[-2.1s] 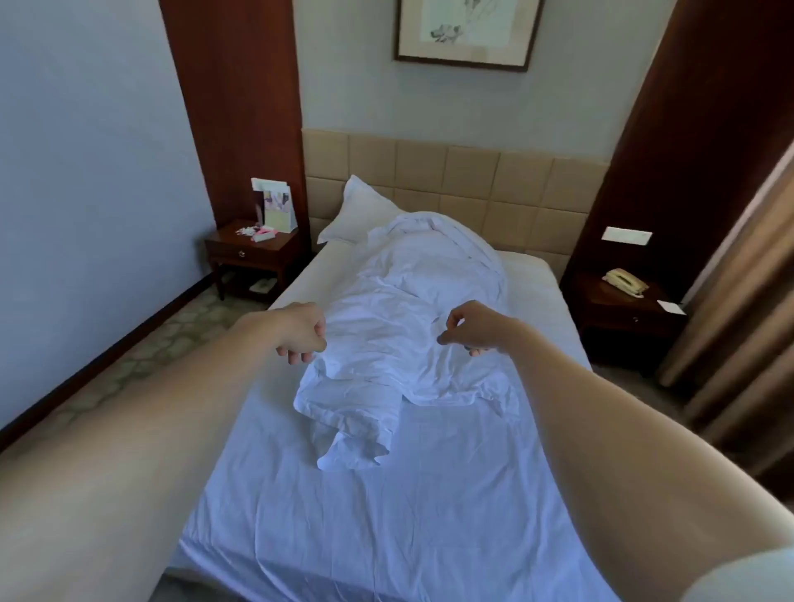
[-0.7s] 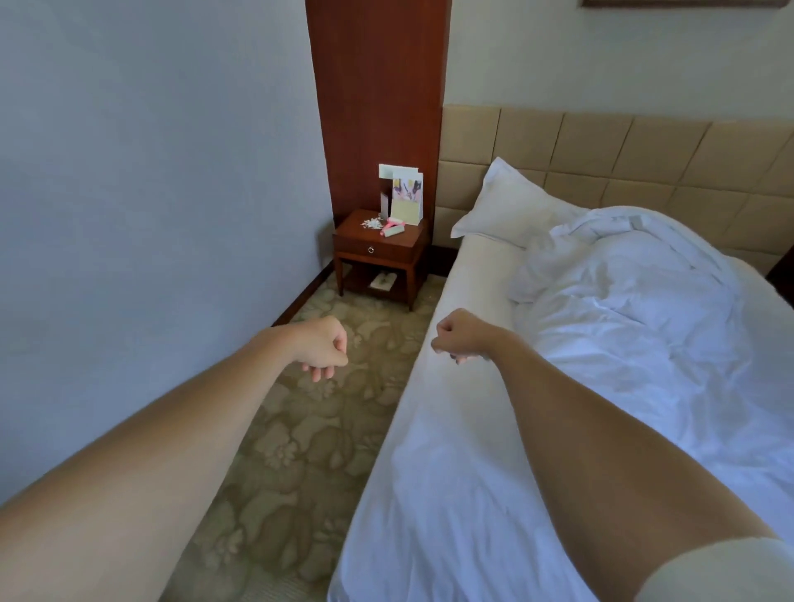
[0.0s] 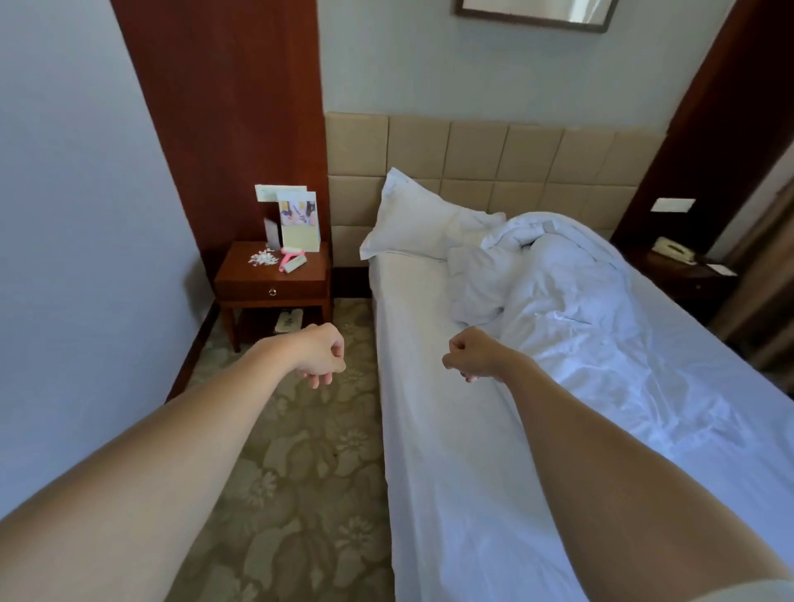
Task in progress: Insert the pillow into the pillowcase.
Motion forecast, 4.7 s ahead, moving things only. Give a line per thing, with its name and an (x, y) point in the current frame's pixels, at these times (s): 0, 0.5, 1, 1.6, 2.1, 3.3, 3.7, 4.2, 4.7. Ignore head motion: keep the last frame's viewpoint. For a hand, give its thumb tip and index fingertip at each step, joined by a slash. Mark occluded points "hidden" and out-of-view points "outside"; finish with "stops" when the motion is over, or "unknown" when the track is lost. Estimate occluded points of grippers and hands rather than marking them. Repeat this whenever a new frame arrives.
white duvet: (564, 310) (564, 310) (564, 310) (564, 310) (564, 310) (515, 273) (489, 242) (495, 253) (501, 262)
left hand: (341, 361)/(337, 369) (359, 287)/(356, 291) (386, 219)/(383, 223) (408, 199)/(406, 200) (443, 220)/(442, 219) (444, 205)/(434, 201) (409, 157)/(405, 163) (411, 173)/(410, 172) (414, 181)/(420, 181)
right hand: (456, 361)/(467, 357) (450, 301)/(454, 295) (449, 225)/(453, 221) (452, 206)/(454, 200) (464, 227)/(471, 228) (432, 210)/(442, 218) (404, 165)/(410, 166) (419, 189)/(419, 188) (426, 216)/(444, 223)

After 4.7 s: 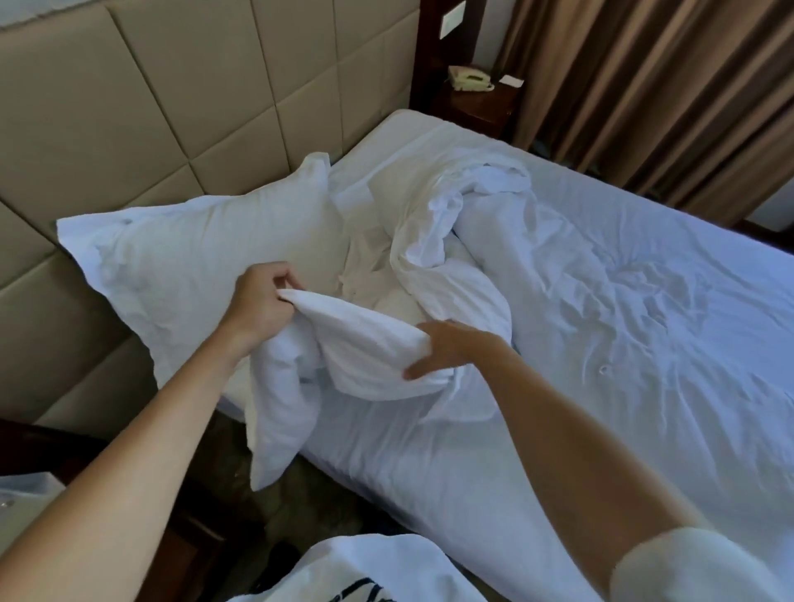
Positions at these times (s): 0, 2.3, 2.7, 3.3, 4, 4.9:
white duvet: (484, 292) (478, 311) (451, 302) (466, 317) (434, 302) (312, 295)
left hand: (278, 307)/(302, 300) (251, 293)/(248, 292) (281, 381)/(289, 380) (299, 318)/(297, 323) (238, 299)/(272, 264) (80, 201)/(78, 194)
right hand: (401, 374)/(414, 336) (373, 316)/(398, 328) (304, 314)/(300, 317) (302, 333)/(312, 336) (321, 296)/(333, 279) (186, 148)/(188, 151)

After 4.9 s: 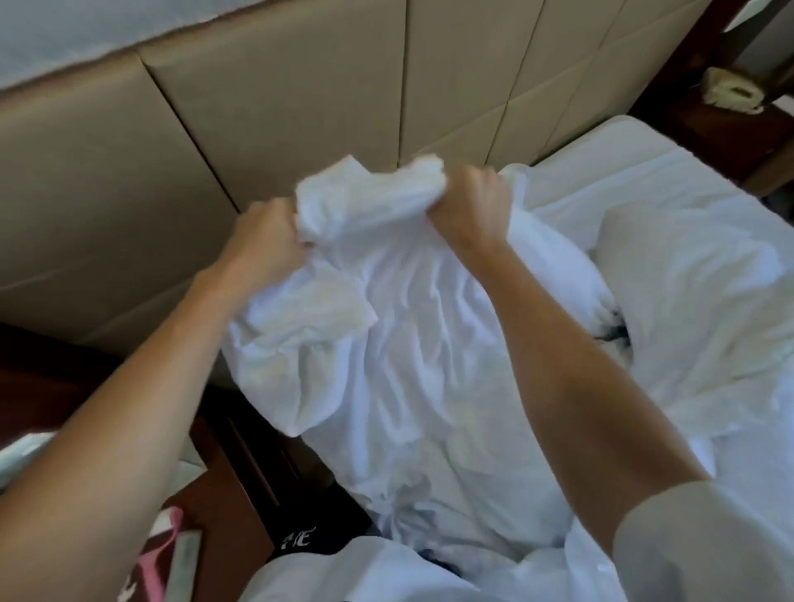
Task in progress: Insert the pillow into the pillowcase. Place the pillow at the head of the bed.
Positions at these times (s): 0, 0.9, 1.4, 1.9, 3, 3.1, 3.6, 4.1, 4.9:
white duvet: (496, 385) (485, 350) (549, 345) (528, 319) (536, 335) (545, 338) (570, 369) (599, 441) (634, 476)
left hand: (312, 238)/(309, 224) (336, 233)/(299, 192) (536, 246)/(534, 210) (507, 228)/(509, 216) (525, 297)/(519, 292) (523, 347)/(517, 340) (555, 501)/(555, 489) (598, 586)/(558, 532) outside/(655, 553)
right hand: (446, 197)/(446, 202) (431, 253)/(452, 209) (564, 260)/(569, 225) (527, 263)/(545, 230) (545, 309)/(542, 298) (547, 363)/(547, 350) (536, 513)/(598, 488) (644, 601)/(622, 579) outside/(678, 583)

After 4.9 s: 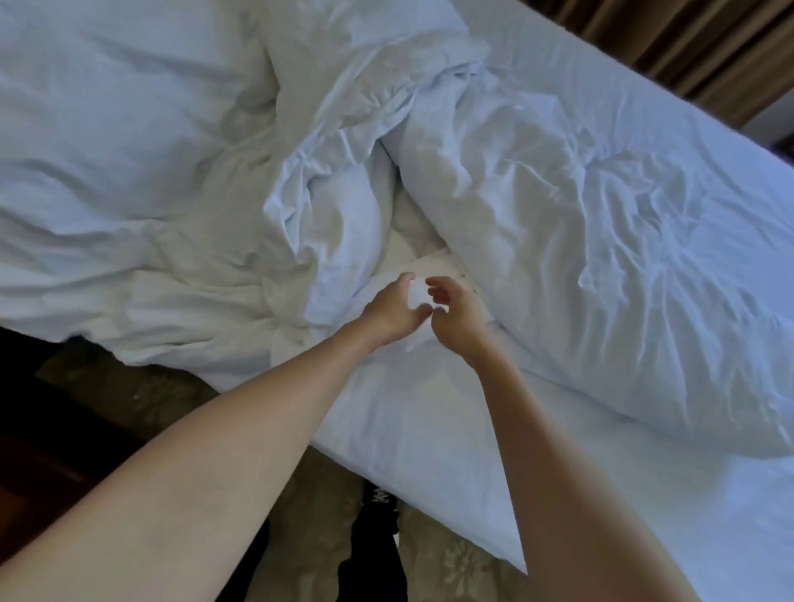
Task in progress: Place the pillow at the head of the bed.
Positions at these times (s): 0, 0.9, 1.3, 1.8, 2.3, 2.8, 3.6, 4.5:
white duvet: (360, 199) (408, 217) (437, 331) (526, 600) (630, 527) (688, 519) outside outside
left hand: (429, 305)/(411, 275) (429, 414)/(417, 408) outside outside outside outside outside outside
right hand: (442, 316)/(427, 285) (498, 421)/(502, 390) outside outside outside outside outside outside

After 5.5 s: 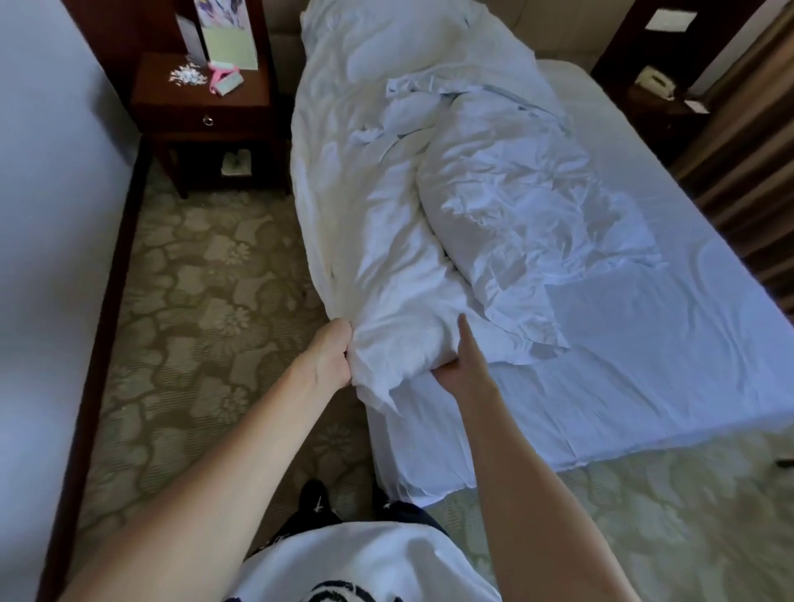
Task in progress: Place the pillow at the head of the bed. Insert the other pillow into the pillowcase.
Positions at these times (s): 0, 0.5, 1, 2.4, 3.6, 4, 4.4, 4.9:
white duvet: (440, 199) (461, 189) (457, 187) (483, 240) (492, 252) (492, 252) (502, 260) (588, 225)
left hand: (355, 329)/(372, 325) (395, 352)/(395, 344) (408, 379)/(415, 367) (392, 601)/(375, 567) (603, 419)/(592, 427) (599, 350)/(579, 348) (580, 353)/(548, 336) (660, 302)/(654, 282)
right hand: (451, 313)/(431, 325) (465, 315)/(463, 318) (542, 320)/(524, 322) (613, 504)/(583, 518) (682, 407)/(669, 410) (618, 337)/(619, 342) (550, 314)/(554, 298) (689, 256)/(683, 267)

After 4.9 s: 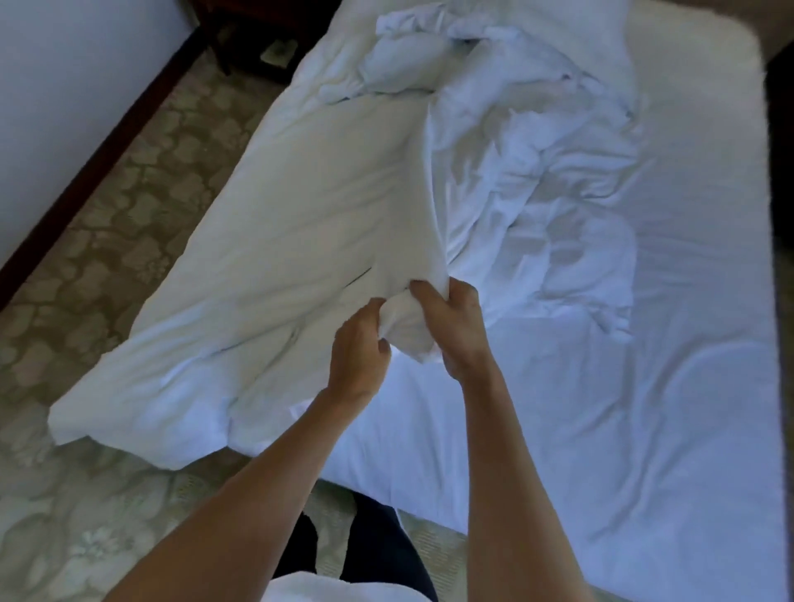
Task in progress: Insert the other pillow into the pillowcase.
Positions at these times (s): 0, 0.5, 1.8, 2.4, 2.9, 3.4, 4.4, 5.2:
white duvet: (416, 205) (407, 223) (512, 269) (571, 339) (619, 381) (742, 438) outside outside
left hand: (376, 335)/(389, 304) (380, 417)/(393, 398) (572, 473)/(593, 449) outside outside outside outside outside
right hand: (418, 283)/(411, 297) (569, 341)/(542, 321) (614, 475)/(600, 443) outside/(789, 503) outside outside outside outside

